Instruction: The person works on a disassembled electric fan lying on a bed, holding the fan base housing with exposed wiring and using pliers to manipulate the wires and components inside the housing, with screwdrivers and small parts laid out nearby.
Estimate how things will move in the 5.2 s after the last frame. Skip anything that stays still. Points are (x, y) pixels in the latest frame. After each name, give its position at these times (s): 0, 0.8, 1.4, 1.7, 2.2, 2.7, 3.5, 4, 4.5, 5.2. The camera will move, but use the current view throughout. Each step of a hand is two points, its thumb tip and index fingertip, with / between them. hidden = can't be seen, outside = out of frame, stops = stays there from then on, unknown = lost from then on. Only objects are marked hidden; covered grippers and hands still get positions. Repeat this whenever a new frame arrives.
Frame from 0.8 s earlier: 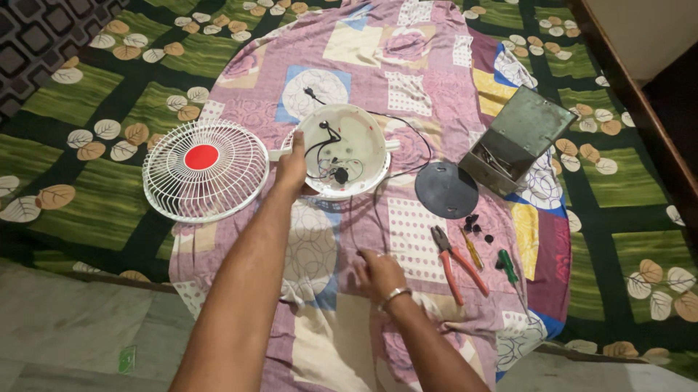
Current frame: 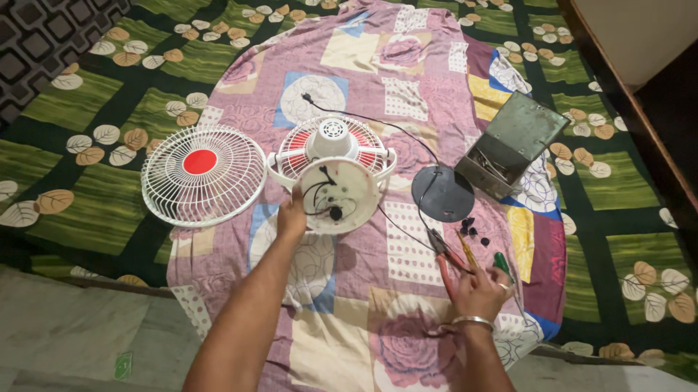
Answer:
black power cord with plug: (435, 163) (443, 128) (386, 60) (421, 82) (391, 116) stops
dark round base cover plate: (443, 193) (443, 193) (443, 193) (443, 193) (443, 193) (441, 190) (401, 235) stops
left hand: (300, 178)/(312, 201) (300, 199)/(310, 207) (298, 198)/(308, 215) (297, 197)/(305, 211) (297, 201)/(309, 215) (299, 202)/(309, 213) (292, 193)/(308, 219) (301, 197)/(313, 230) (303, 202)/(316, 233) (319, 251)/(318, 242)
right hand: (466, 273)/(467, 267) (479, 162)/(476, 147) (444, 25)/(434, 4) (421, 80)/(440, 27) (424, 164)/(428, 145) (427, 211)/(434, 190) (392, 274)/(395, 256) (390, 273)/(394, 255) (390, 274)/(393, 255) (444, 277)/(451, 280)

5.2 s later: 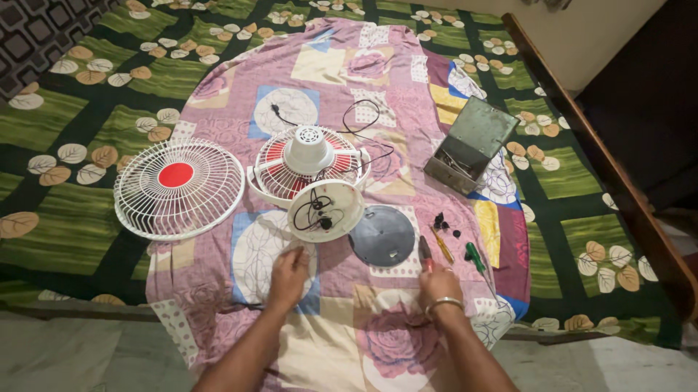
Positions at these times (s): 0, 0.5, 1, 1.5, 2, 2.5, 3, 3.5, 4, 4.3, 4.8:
red-handled pliers: (428, 265) (443, 242) (395, 294) (384, 297) (379, 302) (340, 266) (328, 244) (328, 245) (337, 259) (342, 258) (332, 236)
small yellow screwdriver: (443, 246) (396, 247) (349, 248) (301, 249) (297, 230) (299, 228) (299, 228) (299, 226) (295, 230) (296, 224) (299, 217)
left hand: (307, 250)/(304, 243) (357, 287)/(355, 277) (374, 305)/(381, 288) (311, 245)/(305, 237) (304, 224)/(301, 212) (306, 226)/(308, 214) (305, 225)/(305, 212) (304, 225)/(306, 212) (305, 223)/(300, 214) (303, 219)/(300, 207) (304, 216)/(304, 203)
right hand: (425, 266)/(432, 269) (438, 252)/(447, 241) (382, 302)/(383, 294) (379, 290)/(371, 293) (371, 294)/(365, 295) (326, 257)/(335, 260) (314, 229)/(310, 242) (312, 231)/(312, 244) (328, 245)/(324, 252) (334, 245)/(327, 251) (319, 232)/(323, 237)

